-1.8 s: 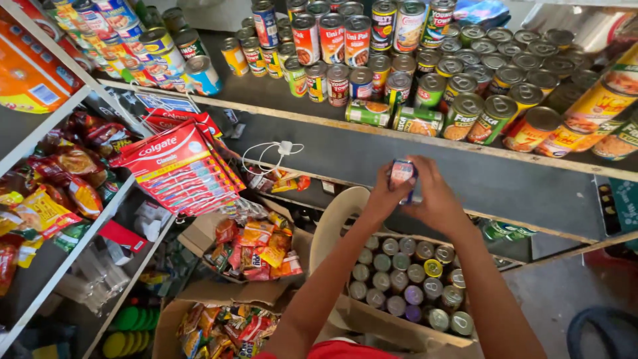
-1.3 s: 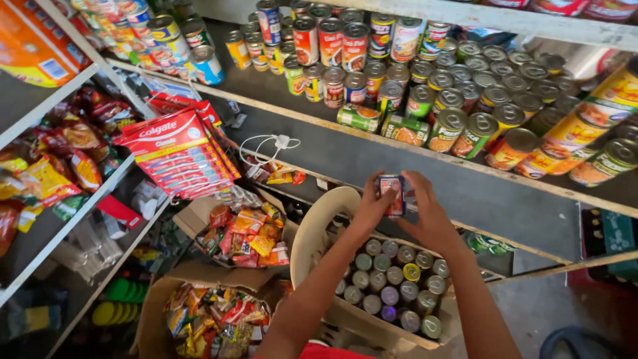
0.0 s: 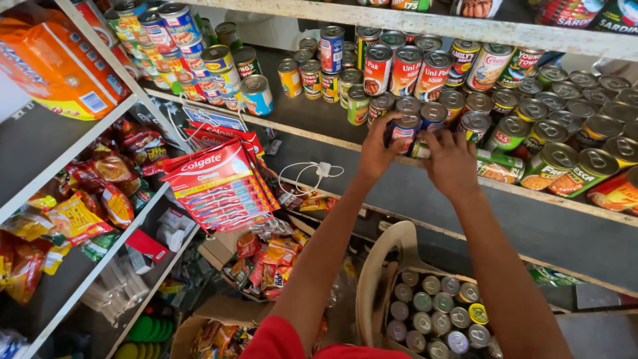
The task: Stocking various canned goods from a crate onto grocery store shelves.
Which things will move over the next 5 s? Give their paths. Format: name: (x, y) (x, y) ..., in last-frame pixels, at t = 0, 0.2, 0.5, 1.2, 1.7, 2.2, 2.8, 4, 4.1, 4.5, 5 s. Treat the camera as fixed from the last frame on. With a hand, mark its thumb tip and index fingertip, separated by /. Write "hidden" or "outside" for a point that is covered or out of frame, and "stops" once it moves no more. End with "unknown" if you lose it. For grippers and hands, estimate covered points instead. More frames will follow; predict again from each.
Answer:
green Fresca tuna can: (424, 148) (424, 149) (435, 133) stops
green Young's Town sardine can: (474, 128) (474, 128) (474, 128) (474, 128) (474, 128) (474, 128) (469, 127) (494, 113) (507, 113) outside outside
left hand: (410, 139)/(399, 114) (407, 140)/(399, 116) (407, 138)/(399, 115) (411, 142)/(405, 118) (413, 142)/(405, 117) (409, 135)/(405, 112) (445, 150)/(452, 122) (470, 77)/(499, 71) (491, 75)/(507, 61) (591, 36)/outside (599, 44)/outside
right hand: (424, 163)/(423, 135) (422, 165)/(419, 135) (432, 140)/(453, 126) (432, 142)/(453, 129) (427, 140)/(446, 108) (444, 151)/(448, 108) (471, 136)/(478, 125) (481, 162)/(537, 74) (494, 160)/(556, 72) outside outside

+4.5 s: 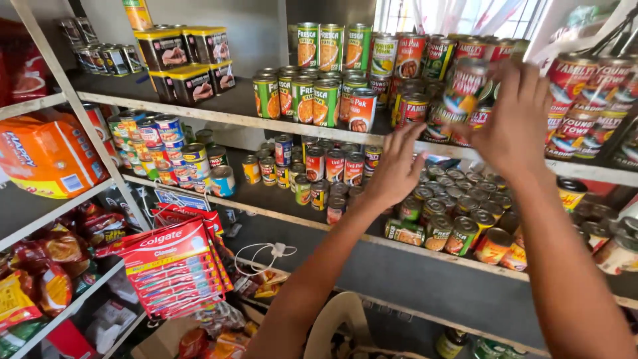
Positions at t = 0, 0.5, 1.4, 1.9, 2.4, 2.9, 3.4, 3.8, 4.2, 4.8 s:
green Young's Town sardine can: (464, 88) (453, 80) (447, 78) (447, 76) (448, 76) (451, 79) (446, 80) (448, 75) stops
green Fresca tuna can: (470, 88) (470, 88) (470, 88) (470, 88) (470, 88) (470, 88) (470, 88) (470, 88) (481, 76) (478, 77)
left hand: (426, 154)/(420, 123) (437, 159)/(435, 123) (435, 160)/(434, 124) (433, 160)/(433, 124) (433, 159)/(432, 125) (435, 159)/(433, 124) (433, 158)/(433, 124) (434, 158)/(434, 122) (460, 118)/(469, 83) (453, 110)/(454, 73)
right hand: (451, 123)/(495, 75) (448, 112)/(469, 50) (445, 92)/(461, 54) (454, 75)/(457, 58) (470, 57)/(472, 59) (463, 59)/(475, 57) (456, 66)/(471, 58) (458, 69)/(462, 54) (486, 69)/(485, 63) (494, 65)/(497, 60)

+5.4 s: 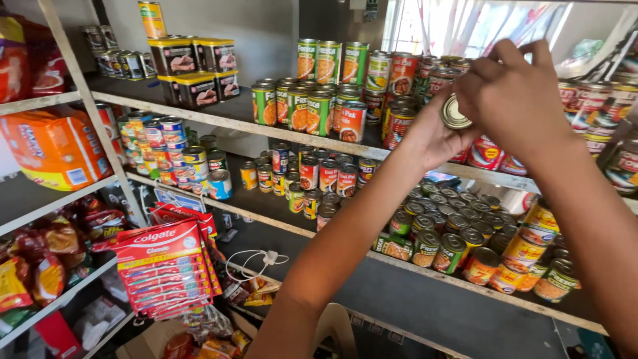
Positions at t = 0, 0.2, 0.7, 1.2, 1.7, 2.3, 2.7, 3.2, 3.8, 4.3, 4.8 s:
green Fresca tuna can: (459, 110) (447, 106) (365, 209) (369, 216) (361, 221) stops
green Fresca tuna can: (394, 246) (394, 246) (394, 246) (394, 246) (386, 252) (378, 234) hidden hidden hidden (381, 230) (381, 230)
green Fresca tuna can: hidden hidden hidden hidden hidden hidden (497, 109) (499, 98) (467, 177) (399, 256) (411, 255)
left hand: (451, 85)/(474, 90) (441, 104)/(435, 84) (374, 240)/(367, 197) (376, 274)/(372, 241) (368, 285)/(371, 256) (368, 284)/(370, 255) (434, 214)/(441, 184) (487, 173)/(485, 132) (462, 177)/(468, 164) (406, 282)/(401, 239) (413, 271)/(403, 239)
right hand: (467, 99)/(476, 93) (462, 116)/(470, 104) (364, 228)/(369, 185) (374, 229)/(385, 205) (383, 264)/(377, 246) (384, 240)/(393, 228) (480, 151)/(476, 135) (511, 94)/(514, 100) (490, 213)/(494, 199) (411, 271)/(415, 252) (423, 264)/(424, 257)

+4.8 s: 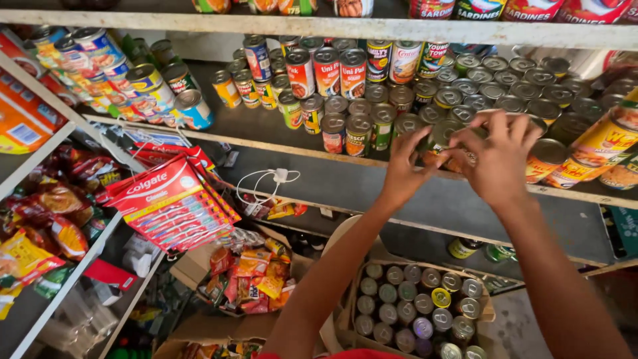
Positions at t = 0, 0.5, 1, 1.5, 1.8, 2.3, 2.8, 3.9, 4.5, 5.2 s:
red Family's sardine can: hidden hidden hidden hidden hidden (405, 320) (405, 320) (410, 314) (417, 308) (415, 273)
left hand: (441, 162)/(428, 126) (431, 203)/(430, 181) (398, 294)/(397, 280) (383, 324)/(380, 308) (380, 326)/(381, 311) (378, 329)/(382, 310) (378, 326)/(382, 311) (386, 319)/(379, 301) (402, 298)/(406, 301) (412, 277)/(414, 274)
right hand: (454, 153)/(456, 145) (458, 168)/(463, 163) (420, 283)/(419, 263) (410, 321)/(410, 312) (415, 318)/(418, 309) (414, 321)/(416, 310) (414, 324)/(413, 311) (427, 320)/(418, 303) (437, 309)/(423, 301) (441, 283)/(436, 263)

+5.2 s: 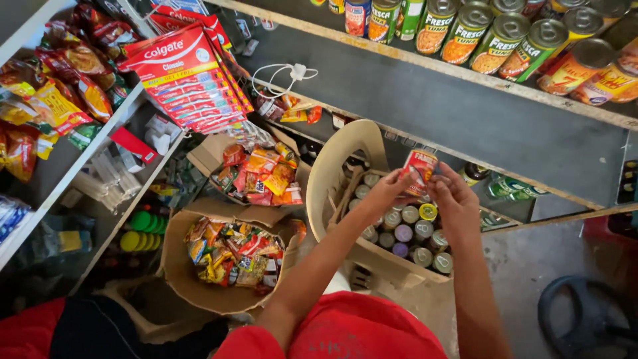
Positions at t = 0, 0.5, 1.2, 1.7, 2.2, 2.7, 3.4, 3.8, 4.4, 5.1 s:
red Family's sardine can: (419, 172) (425, 155) outside hidden hidden hidden hidden hidden hidden hidden
red Family's sardine can: hidden hidden hidden hidden hidden hidden hidden (405, 217) (396, 215) (415, 176)
left hand: (414, 173)/(418, 174) (422, 155)/(430, 161) outside outside outside outside (402, 218)/(400, 220) (386, 224)/(389, 217) (390, 229)/(387, 207) (424, 186)/(407, 171)
right hand: (441, 182)/(441, 165) (441, 181)/(443, 155) outside unknown

